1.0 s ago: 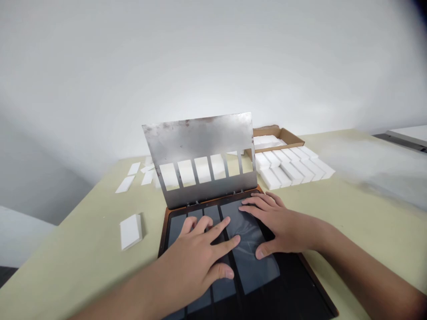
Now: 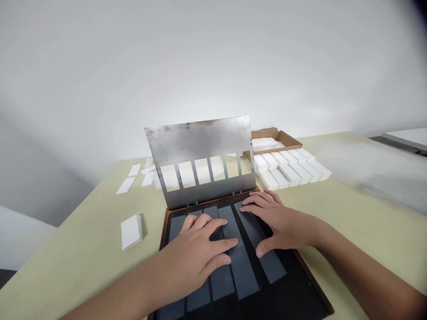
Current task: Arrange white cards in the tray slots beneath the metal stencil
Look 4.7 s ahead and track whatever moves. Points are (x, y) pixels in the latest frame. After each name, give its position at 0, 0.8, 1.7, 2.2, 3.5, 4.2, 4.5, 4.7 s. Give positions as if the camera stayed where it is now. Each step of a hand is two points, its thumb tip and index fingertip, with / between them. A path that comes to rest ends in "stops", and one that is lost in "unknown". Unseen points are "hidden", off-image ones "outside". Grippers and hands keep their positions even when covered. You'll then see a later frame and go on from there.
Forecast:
left hand: (226, 256)/(239, 246) (227, 252)/(237, 238) (225, 247)/(230, 231) (220, 243)/(223, 224) (208, 235)/(208, 219) (174, 265)/(191, 236) (182, 287)/(198, 243) (182, 286)/(198, 244)
right hand: (259, 258)/(241, 212) (248, 244)/(240, 212) (248, 232)/(240, 212) (247, 230)/(241, 211) (246, 228)/(241, 211) (247, 227)/(241, 211) (244, 229)/(236, 209) (240, 242)/(230, 217)

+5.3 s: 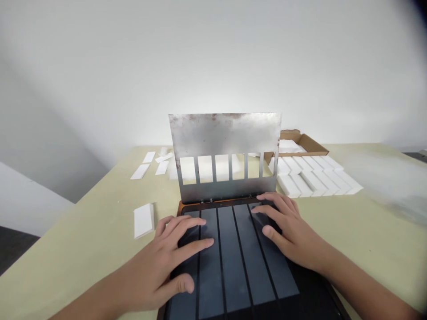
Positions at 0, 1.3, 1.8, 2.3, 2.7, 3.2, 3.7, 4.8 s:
hinged metal stencil: (226, 156) (226, 156) (226, 156) (226, 156) (226, 156) (226, 156) (223, 159) (216, 301)
left hand: (195, 282)/(211, 242) (185, 234)/(193, 220) (185, 233)/(192, 219) (184, 233)/(193, 219) (187, 241)/(201, 223) (190, 249)/(206, 229) (169, 248)/(176, 236) (141, 231)/(147, 207)
right hand: (260, 228)/(253, 215) (260, 233)/(249, 218) (260, 234)/(249, 218) (260, 234)/(249, 218) (263, 221)/(256, 210) (263, 222)/(256, 210) (239, 134)/(240, 110) outside

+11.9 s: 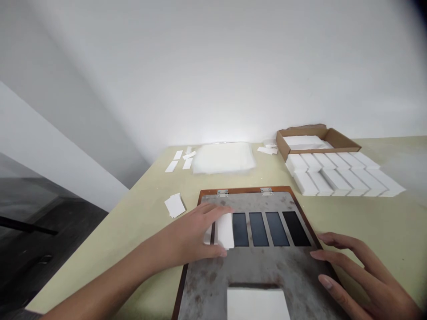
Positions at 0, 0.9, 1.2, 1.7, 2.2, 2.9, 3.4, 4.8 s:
white card: (225, 230) (242, 228) (242, 222) stops
white card: (225, 230) (241, 227) (251, 227) (263, 228) hidden hidden hidden (261, 226)
white card: (225, 230) (241, 227) (250, 227) (263, 228) (292, 235) (353, 251) (382, 240) (313, 228)
left hand: (223, 254)/(233, 212) (237, 246)/(248, 212) (249, 249)/(255, 211) (264, 251)/(269, 209) (297, 266)/(300, 212) (359, 239)/(330, 205) (336, 264)/(316, 223) outside/(291, 299)

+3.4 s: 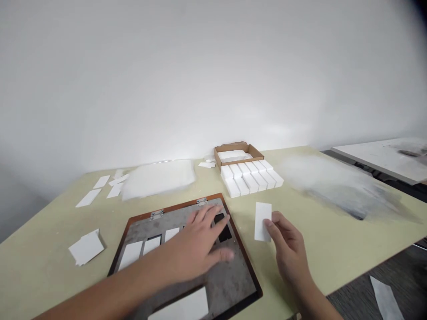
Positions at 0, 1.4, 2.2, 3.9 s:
white card: (263, 221) (230, 228) (220, 244) (208, 236)
left hand: (239, 250)/(234, 222) outside/(195, 297) (122, 257)/(139, 248) unknown
right hand: (266, 222)/(265, 232) (231, 224)/(238, 235) (231, 265)/(213, 228) (216, 251)/(207, 222)

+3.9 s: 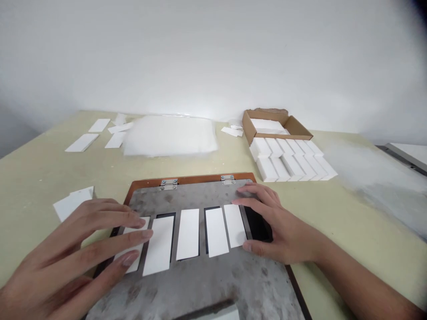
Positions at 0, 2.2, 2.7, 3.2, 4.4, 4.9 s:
right hand: (245, 247)/(234, 207) (235, 247)/(228, 209) (237, 247)/(231, 214) (239, 243)/(236, 234) (228, 270)/(206, 218) (235, 256)/(214, 214)

